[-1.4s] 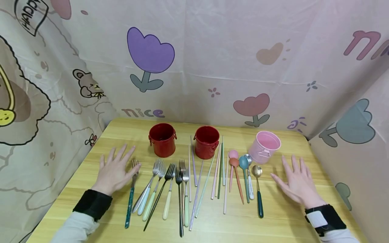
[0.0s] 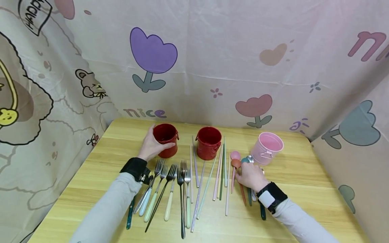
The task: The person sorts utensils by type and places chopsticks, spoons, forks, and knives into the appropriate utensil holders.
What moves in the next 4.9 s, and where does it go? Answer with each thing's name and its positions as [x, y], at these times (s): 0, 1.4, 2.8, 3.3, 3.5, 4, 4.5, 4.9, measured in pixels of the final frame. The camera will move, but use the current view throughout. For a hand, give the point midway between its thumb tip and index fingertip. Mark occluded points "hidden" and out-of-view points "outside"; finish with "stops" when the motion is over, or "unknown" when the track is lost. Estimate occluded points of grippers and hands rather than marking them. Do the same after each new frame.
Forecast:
red metal bucket: [165, 140] [174, 144] stops
orange-red spoon: [239, 179] [220, 137] [168, 135] stops
left hand: [159, 134] [169, 142] stops
right hand: [237, 177] [215, 138] [178, 138] [196, 153] [209, 158] [237, 169] [232, 171] [230, 170]

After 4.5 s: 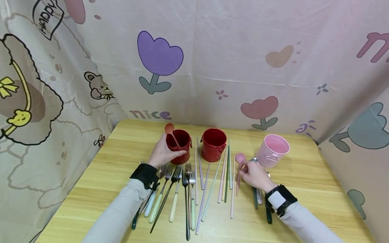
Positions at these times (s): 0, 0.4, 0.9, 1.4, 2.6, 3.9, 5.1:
pink spoon: [239, 173] [240, 173] [240, 174] [242, 173] [234, 142] [180, 125] [175, 135]
right hand: [237, 172] [235, 172] [235, 174] [237, 172] [230, 140] [174, 126] [195, 150]

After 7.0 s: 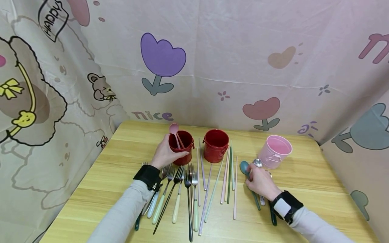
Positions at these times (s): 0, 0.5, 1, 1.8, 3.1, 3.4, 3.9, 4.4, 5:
teal spoon: [252, 184] [251, 184] [251, 185] [252, 173] [188, 118] [181, 122] [178, 136] stops
right hand: [245, 179] [246, 183] [246, 183] [246, 173] [183, 117] [176, 119] [181, 136] [193, 150] [218, 168]

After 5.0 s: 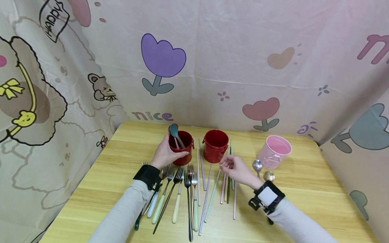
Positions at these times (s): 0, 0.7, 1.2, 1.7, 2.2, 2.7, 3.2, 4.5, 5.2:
silver spoon with white handle: [259, 177] [260, 183] [260, 183] [260, 183] [259, 183] [258, 183] [258, 182] [252, 170] [223, 143]
right hand: [217, 168] [253, 174] [256, 182] [256, 183] [254, 183] [253, 183] [253, 183] [247, 168] [218, 142]

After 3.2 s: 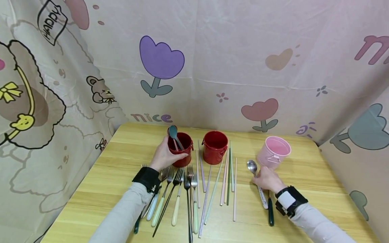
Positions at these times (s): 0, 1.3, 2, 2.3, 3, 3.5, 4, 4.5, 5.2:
silver spoon with white handle: [258, 184] [251, 171] [222, 144] [205, 135] [181, 127] [174, 138] stops
right hand: [253, 184] [246, 170] [217, 143] [200, 133] [175, 125] [178, 137] [186, 146] [204, 162] [254, 178]

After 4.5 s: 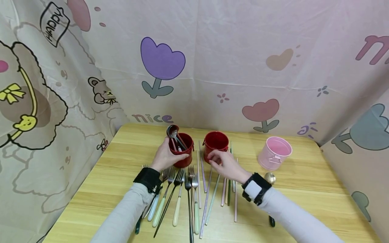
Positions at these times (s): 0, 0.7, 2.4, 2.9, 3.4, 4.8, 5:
gold spoon with dark green handle: [270, 196] [270, 196] [273, 202] [272, 201] [271, 198] [223, 141] [214, 134]
right hand: [205, 162] [255, 179] [260, 195] [261, 198] [260, 193] [217, 140] [209, 133]

